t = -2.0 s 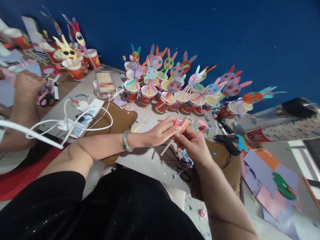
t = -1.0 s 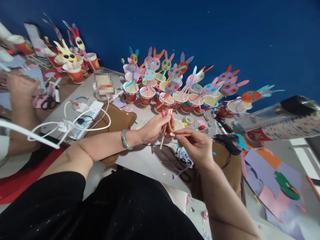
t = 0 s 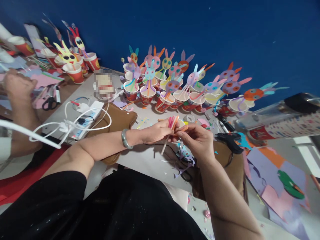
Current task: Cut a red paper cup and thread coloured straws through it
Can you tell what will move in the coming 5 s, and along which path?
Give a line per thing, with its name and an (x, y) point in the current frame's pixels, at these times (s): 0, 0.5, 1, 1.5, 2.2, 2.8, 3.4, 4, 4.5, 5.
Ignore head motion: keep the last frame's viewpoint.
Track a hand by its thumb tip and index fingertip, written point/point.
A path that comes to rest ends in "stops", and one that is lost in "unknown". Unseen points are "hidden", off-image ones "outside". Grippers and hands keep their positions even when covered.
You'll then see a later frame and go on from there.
bundle of pink, orange and white straws: (171, 129) (175, 131) (172, 134) (175, 138) (177, 138) (178, 132) (179, 134) (182, 133) stops
left hand: (177, 133)/(178, 129) (182, 140)/(175, 137) (186, 149)/(179, 143) (185, 148)/(181, 140) (188, 141)/(181, 150) (186, 136)/(177, 147) (185, 143)/(176, 153) (187, 136)/(177, 137) (185, 128)/(174, 139) (187, 136)/(177, 140)
right hand: (177, 132)/(180, 131) (177, 132)/(177, 126) (170, 140)/(171, 130) (175, 134)/(179, 136) (184, 131)/(186, 131) (177, 134)/(179, 127) (175, 131)/(178, 134) (184, 126)/(184, 130) stops

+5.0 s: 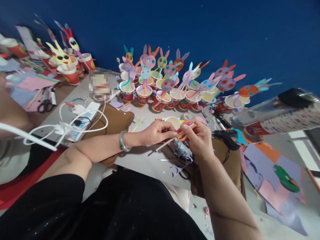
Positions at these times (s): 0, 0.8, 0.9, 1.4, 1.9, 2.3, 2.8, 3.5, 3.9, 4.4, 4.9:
left hand: (183, 134)/(174, 138) (183, 135)/(173, 147) (183, 135)/(172, 145) (182, 131)/(175, 144) (180, 142)/(170, 154) (179, 135)/(171, 149) (181, 129)/(176, 141) (182, 132)/(177, 133) (184, 134)/(174, 137) (182, 131)/(175, 138) (179, 139)/(171, 149)
right hand: (181, 124)/(182, 127) (180, 131)/(178, 132) (179, 130)/(178, 131) (179, 126)/(179, 129) (170, 128)/(175, 130) (175, 133)/(175, 128) (179, 125)/(180, 125) (186, 122)/(185, 124) (178, 128)/(179, 130) (177, 127)/(178, 129) (170, 133)/(177, 130)

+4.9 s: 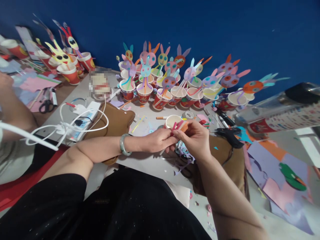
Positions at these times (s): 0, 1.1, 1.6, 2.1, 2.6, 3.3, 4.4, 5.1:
bundle of pink, orange and white straws: (178, 128) (176, 126) (182, 126) (181, 127) (181, 128) (181, 128) (180, 125) (194, 120)
left hand: (181, 138)/(173, 148) (185, 133)/(177, 143) (185, 134)/(182, 129) (184, 130)/(177, 132) (184, 133)/(176, 135) (184, 128)/(176, 136) (182, 124)/(174, 126) (166, 114)/(168, 109)
right hand: (171, 132)/(178, 129) (178, 127)/(176, 129) (188, 119)/(185, 121) (184, 121)/(182, 126) (179, 124)/(181, 128) (181, 122)/(184, 127) (179, 126)/(182, 123) (189, 119)/(192, 122)

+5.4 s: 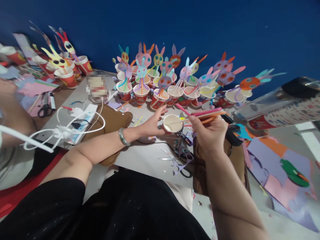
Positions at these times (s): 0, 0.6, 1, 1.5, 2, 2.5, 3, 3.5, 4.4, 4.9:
bundle of pink, orange and white straws: (194, 117) (186, 121) (182, 126) (184, 125) (181, 126) (180, 129) (180, 128) (179, 128) (179, 122) (177, 122)
red paper cup: (172, 125) (168, 121) (166, 120) (168, 119) (165, 121) (166, 124) (166, 123) (166, 123) (168, 124) (164, 134)
left hand: (169, 134)/(168, 105) (170, 131)/(169, 116) (166, 129)/(168, 111) (169, 131)/(165, 110) (173, 132)/(168, 114) (173, 134)/(170, 115) (174, 133)/(169, 114) (173, 133)/(170, 112) (173, 139)/(172, 107) (170, 125)/(170, 121)
right hand: (188, 114)/(191, 117) (177, 121)/(177, 124) (176, 126)/(177, 126) (179, 124)/(182, 126) (176, 124)/(179, 127) (174, 127)/(177, 131) (175, 125)/(177, 129) (174, 126)/(177, 130) (173, 122)/(175, 123) (170, 125)/(175, 124)

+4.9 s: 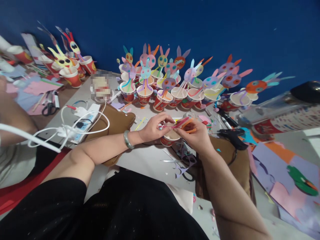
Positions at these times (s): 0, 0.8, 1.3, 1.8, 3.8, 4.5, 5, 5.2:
bundle of pink, orange and white straws: (180, 125) (177, 126) (170, 124) (167, 123) (165, 129) (165, 126) (163, 122) (164, 121)
red paper cup: (170, 136) (170, 136) (170, 136) (170, 136) (168, 135) (164, 135) stops
left hand: (173, 127)/(173, 123) (179, 132)/(174, 130) (170, 127)/(167, 127) (166, 127)/(168, 128) (171, 133)/(174, 135) (170, 131)/(170, 132) (166, 128)/(172, 129) (168, 126)/(171, 129)
right hand: (173, 127)/(178, 126) (171, 131)/(173, 122) (173, 129)/(177, 130) (173, 129)/(175, 130) (167, 142)/(169, 125) (169, 137)/(167, 129) (171, 130)/(173, 130) (172, 130)/(174, 131)

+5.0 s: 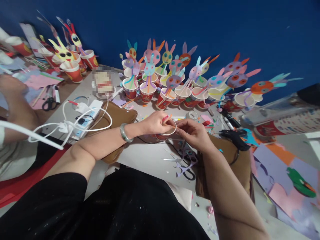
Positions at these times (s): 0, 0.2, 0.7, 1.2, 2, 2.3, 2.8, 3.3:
bundle of pink, orange and white straws: (166, 121) (166, 119) (167, 111) (168, 113) (177, 107) (190, 99) (185, 112) (184, 127)
red paper cup: (166, 132) (166, 131) (168, 130) (170, 131) (174, 123) (183, 113) (176, 124) (177, 131)
left hand: (169, 127)/(174, 128) (171, 125)/(173, 128) (174, 115)/(174, 117) (178, 117)/(177, 117) (174, 109)/(178, 105) (174, 121)/(178, 102) (179, 138)/(183, 122) (179, 143)/(185, 124)
right hand: (174, 129)/(176, 129) (175, 128)/(177, 130) (176, 127)/(184, 131) (182, 127)/(186, 131) (185, 122)/(187, 124) (193, 118)/(196, 119) (186, 123)/(192, 116) (183, 127)/(181, 127)

